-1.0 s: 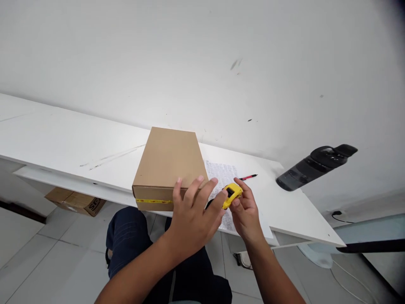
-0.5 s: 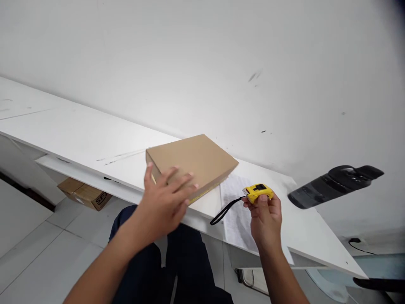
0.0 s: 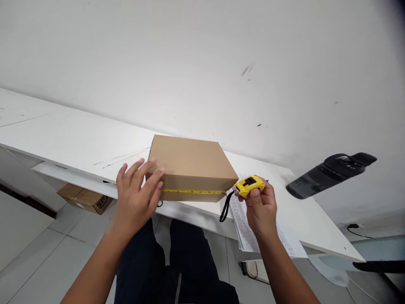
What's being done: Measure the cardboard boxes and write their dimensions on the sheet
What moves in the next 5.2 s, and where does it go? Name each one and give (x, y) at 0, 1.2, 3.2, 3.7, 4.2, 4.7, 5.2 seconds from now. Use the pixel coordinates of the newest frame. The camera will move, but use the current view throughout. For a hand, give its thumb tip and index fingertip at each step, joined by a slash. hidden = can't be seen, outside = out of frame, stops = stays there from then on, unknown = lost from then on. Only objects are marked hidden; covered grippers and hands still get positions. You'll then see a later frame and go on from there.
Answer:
yellow tape measure: (249, 186) (251, 184) (217, 215) (240, 224) (219, 225) (225, 231) (280, 172)
left hand: (157, 184)/(164, 171) (119, 182)/(122, 177) (168, 225)/(155, 211) unknown
right hand: (253, 188)/(255, 179) (250, 192)/(256, 176) (218, 221)/(225, 194) (247, 232)/(230, 199) (224, 242)/(219, 197) (232, 248)/(225, 205) (273, 181)/(294, 164)

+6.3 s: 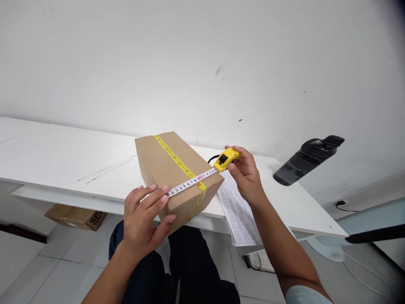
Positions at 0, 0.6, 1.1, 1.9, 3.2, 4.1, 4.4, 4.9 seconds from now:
cardboard box with yellow tape: (178, 176) (166, 154) stops
yellow tape measure: (227, 159) (233, 159) (237, 259) (237, 276) (218, 194) (210, 196) stops
red and black pen: (248, 178) (248, 178) (248, 178) (248, 178) (231, 155) (243, 172) stops
handwritten paper sheet: (240, 209) (240, 209) (240, 209) (260, 183) (218, 185) (205, 188) stops
left hand: (169, 212)/(169, 199) (156, 191)/(154, 186) (222, 283)/(236, 295) outside/(245, 259) (232, 194)/(227, 190) (220, 195)/(217, 191) stops
right hand: (229, 165)/(232, 148) (232, 166)/(251, 138) (254, 266)/(229, 229) (288, 210)/(286, 204) (240, 158)/(236, 156) (222, 174)/(229, 183) stops

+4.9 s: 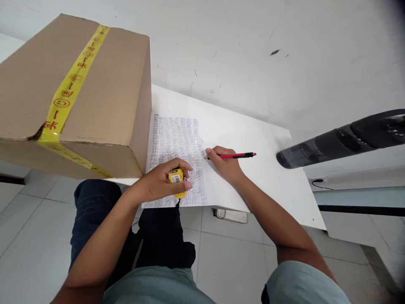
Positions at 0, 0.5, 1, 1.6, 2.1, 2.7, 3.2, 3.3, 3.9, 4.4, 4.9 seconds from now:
yellow tape measure: (177, 182) (178, 183) (177, 182) (177, 183) (176, 187) (180, 208) hidden hidden (174, 128) (152, 126) (137, 232)
red and black pen: (233, 156) (233, 157) (234, 157) (234, 156) (234, 158) (184, 160) (173, 161) stops
left hand: (192, 185)/(190, 174) (192, 187)/(189, 175) (193, 187)/(189, 176) (192, 187)/(189, 179) (193, 196)/(193, 185) (198, 217)/(193, 203) unknown
right hand: (205, 150)/(211, 162) (206, 150)/(212, 163) (207, 151)/(214, 163) (208, 151)/(215, 162) (208, 153)/(213, 164) (197, 155)/(193, 145) outside/(98, 238) unknown

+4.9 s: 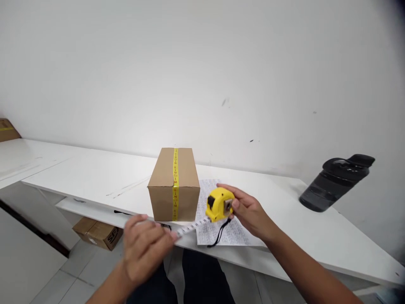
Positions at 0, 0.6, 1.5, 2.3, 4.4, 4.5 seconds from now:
yellow tape measure: (220, 204) (239, 197) (201, 217) (96, 283) hidden hidden
left hand: (172, 229)/(173, 234) (202, 192)/(197, 181) (199, 236)/(196, 228) unknown
right hand: (228, 199)/(214, 186) (255, 195)/(243, 189) (210, 213)/(199, 204) (150, 302)/(150, 280) unknown

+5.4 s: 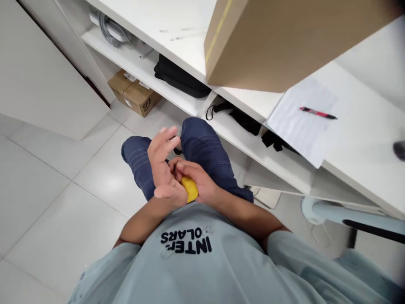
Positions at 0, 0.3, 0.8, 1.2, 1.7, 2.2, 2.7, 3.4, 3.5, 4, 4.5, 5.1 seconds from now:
cardboard box with yellow tape: (285, 38) (285, 38) (285, 38) (285, 38) (285, 38) (285, 38) (285, 38) (285, 38) (285, 38) (285, 38) outside (336, 4)
yellow tape measure: (189, 189) (199, 225) (344, 255) outside (310, 185) (352, 172) hidden outside outside outside (337, 64) (348, 121)
left hand: (152, 198)/(177, 139) (173, 259)/(188, 176) (305, 233)/(283, 186) (363, 253)/(324, 197) (272, 194)/(274, 160) (290, 178)/(315, 166) unknown
right hand: (178, 162)/(180, 177) (196, 175)/(167, 167) unknown

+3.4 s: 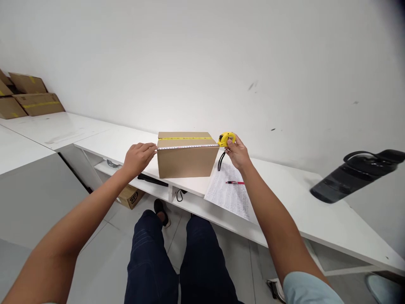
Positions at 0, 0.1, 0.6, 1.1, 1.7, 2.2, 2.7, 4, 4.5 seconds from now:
cardboard box with yellow tape: (187, 155) (187, 155) (187, 155) (185, 153) (189, 160) (197, 164) stops
yellow tape measure: (227, 140) (228, 140) (218, 195) (210, 172) (190, 205) (207, 189) (239, 173) (244, 255) (228, 253)
left hand: (157, 153)/(159, 149) (156, 151)/(158, 148) (196, 202)/(194, 204) (168, 170)/(161, 161) (170, 137)/(167, 135) (184, 164)/(187, 149) (155, 183)/(154, 178) (203, 281)/(210, 264) (242, 285)/(237, 235)
right hand: (227, 140)/(228, 134) (227, 141)/(229, 134) (220, 199)/(220, 189) (210, 172)/(218, 160) (191, 209)/(193, 193) (206, 196)/(206, 176) (241, 180)/(238, 163) (254, 260)/(243, 246) (241, 260)/(218, 247)

